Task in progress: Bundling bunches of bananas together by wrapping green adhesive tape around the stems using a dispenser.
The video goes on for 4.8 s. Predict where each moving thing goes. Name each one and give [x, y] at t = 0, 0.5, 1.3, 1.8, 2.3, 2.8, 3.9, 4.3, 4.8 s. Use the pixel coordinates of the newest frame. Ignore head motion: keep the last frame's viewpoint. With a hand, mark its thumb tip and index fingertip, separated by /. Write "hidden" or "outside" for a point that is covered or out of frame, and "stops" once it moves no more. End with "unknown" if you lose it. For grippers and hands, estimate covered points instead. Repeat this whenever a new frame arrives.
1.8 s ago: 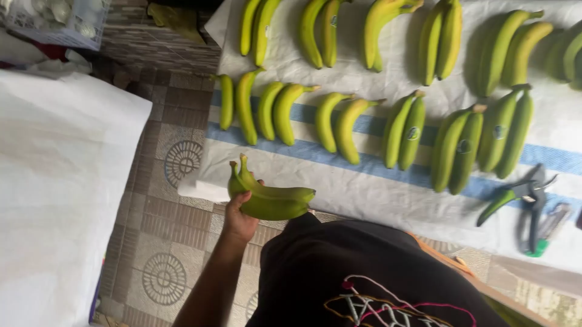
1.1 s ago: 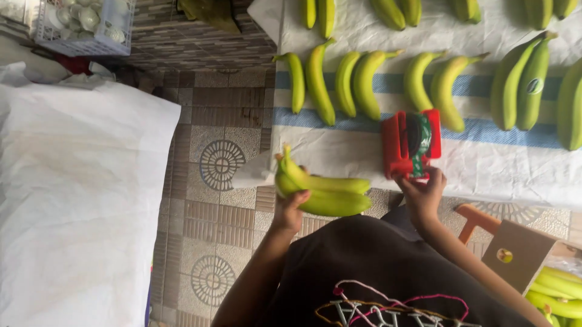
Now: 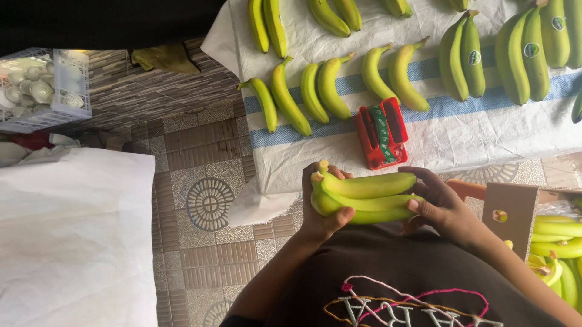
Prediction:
green banana bunch: [364, 195] [377, 199] [368, 201] [381, 202] [383, 196] [388, 186] [394, 182] [405, 196] [409, 196]
green printed tape strip: hidden hidden hidden hidden hidden [387, 150] [411, 191] [415, 193] [410, 191]
left hand: [350, 210]/[325, 179] [367, 230]/[336, 170] [360, 221]/[329, 181] [374, 223]/[345, 184] [377, 215]/[349, 178] [393, 201]/[363, 169] [394, 197]/[367, 171] [407, 213]/[373, 183] [412, 214]/[377, 181]
right hand: [410, 202]/[397, 172] [404, 218]/[412, 170] unknown

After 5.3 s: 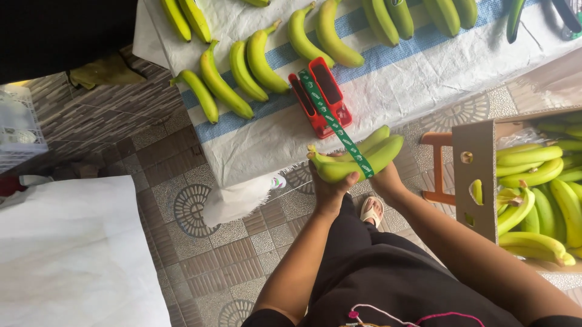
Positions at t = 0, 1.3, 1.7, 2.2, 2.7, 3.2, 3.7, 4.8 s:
green banana bunch: [357, 157] [354, 161] [355, 157] [350, 161] [367, 180] [362, 182] [371, 182] [426, 238]
green printed tape strip: [348, 145] [347, 150] [347, 148] [346, 149] [357, 162] [355, 163] [363, 165] [433, 202]
left hand: [360, 172]/[322, 153] [355, 182]/[326, 156] [348, 179]/[322, 158] [355, 179]/[331, 159] [365, 200]/[340, 177] [367, 201]/[342, 179] [369, 208]/[346, 186] [417, 273]/[410, 289]
right hand: [364, 168]/[362, 170] [375, 147]/[365, 138] [377, 152]/[366, 132] [360, 133]/[357, 136] [352, 134]/[347, 132] [338, 131]/[342, 133] [347, 133]/[350, 133] [426, 171]/[415, 170]

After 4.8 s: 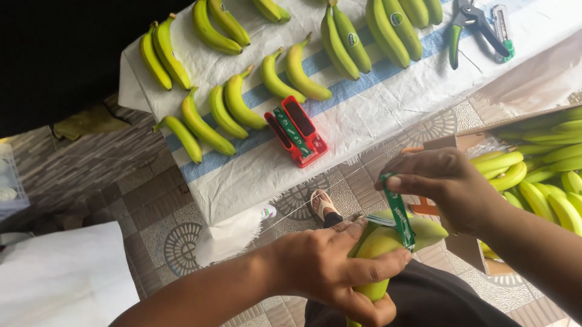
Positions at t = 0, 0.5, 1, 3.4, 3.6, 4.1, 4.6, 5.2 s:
green banana bunch: [389, 247] [423, 265] [420, 258] outside outside outside outside outside
green printed tape strip: [398, 213] [419, 235] [436, 243] outside outside outside outside outside
left hand: [386, 281]/[379, 297] [407, 298]/[408, 315] [408, 268]/[404, 290] outside outside [300, 44]/[280, 39] [242, 182]/[218, 195] [253, 156]/[229, 158]
right hand: [387, 186]/[380, 186] [379, 208]/[377, 212] [379, 216]/[367, 223] outside outside outside outside outside

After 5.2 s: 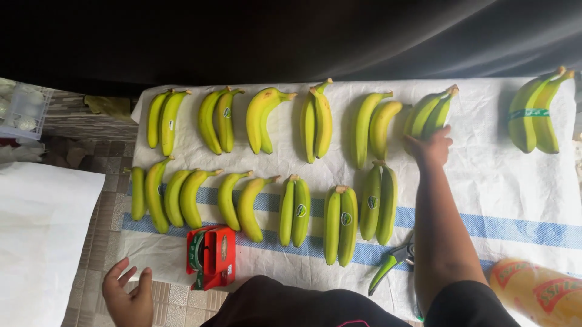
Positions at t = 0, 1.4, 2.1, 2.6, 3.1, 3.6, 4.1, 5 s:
green banana bunch: [429, 116] outside [195, 316] outside [202, 321] [216, 311] [207, 316] outside
green printed tape strip: hidden hidden [210, 293] [224, 320] [233, 312] [237, 288] [222, 298] outside
left hand: [148, 270]/[128, 261] outside/[180, 310] outside/[195, 290] outside/[195, 301] outside/[198, 296] outside/[192, 299] outside/[191, 299] outside
right hand: [404, 138]/[444, 130] [223, 281]/[232, 274] [210, 317]/[219, 317] outside outside [232, 308]/[236, 310] [223, 303]/[225, 301] [237, 288]/[236, 283]

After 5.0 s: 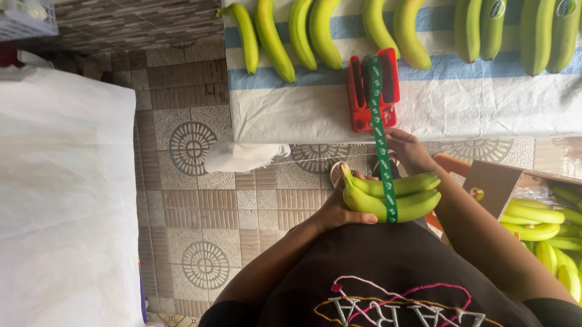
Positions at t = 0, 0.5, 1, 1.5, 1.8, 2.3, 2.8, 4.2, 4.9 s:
green banana bunch: [389, 198] [389, 202] [386, 201] [394, 205] [434, 221] [472, 248] [465, 235] outside outside
green printed tape strip: [386, 173] [387, 177] [385, 177] [395, 177] [442, 181] [477, 195] [453, 199] outside outside
left hand: [373, 223]/[360, 180] [379, 224]/[364, 183] [377, 220]/[362, 182] [379, 231]/[367, 184] [389, 241]/[396, 207] [417, 259]/[432, 256] [437, 243]/[451, 284] [505, 17]/outside [337, 88]/[314, 91]
right hand: [384, 136]/[378, 134] [382, 124]/[385, 131] [376, 127]/[384, 128] [395, 129]/[396, 130] [451, 119]/[451, 116] [451, 127]/[446, 124] [400, 171]/[401, 172] outside outside

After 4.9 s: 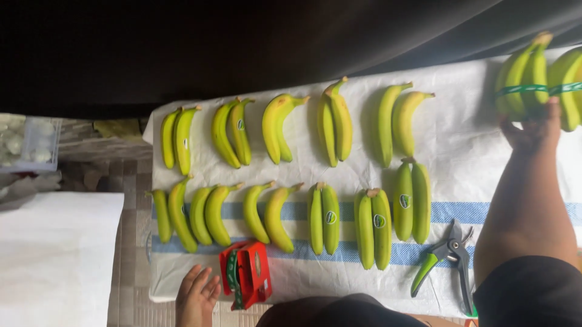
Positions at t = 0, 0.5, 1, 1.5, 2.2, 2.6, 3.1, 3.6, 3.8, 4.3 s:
green banana bunch with sticker: [411, 200] [411, 200] [413, 181] [310, 285] outside [248, 319] [253, 317] [259, 322] [258, 322] [267, 310]
green printed tape strip: hidden hidden hidden hidden hidden [268, 264] [262, 323] [267, 326] [270, 320] [271, 284]
left hand: [207, 273]/[200, 265] [228, 260]/[224, 251] [234, 262]/[230, 248] outside/[237, 266] outside/[239, 309] outside/[239, 301] outside/[237, 297] outside/[240, 305] outside/[238, 306] outside/[234, 311]
right hand: [557, 96]/[537, 95] [420, 193]/[469, 170] [405, 213]/[443, 185] [334, 320]/[324, 270] [271, 306]/[277, 283] [264, 274]/[276, 269] outside outside outside [274, 310]/[279, 308]

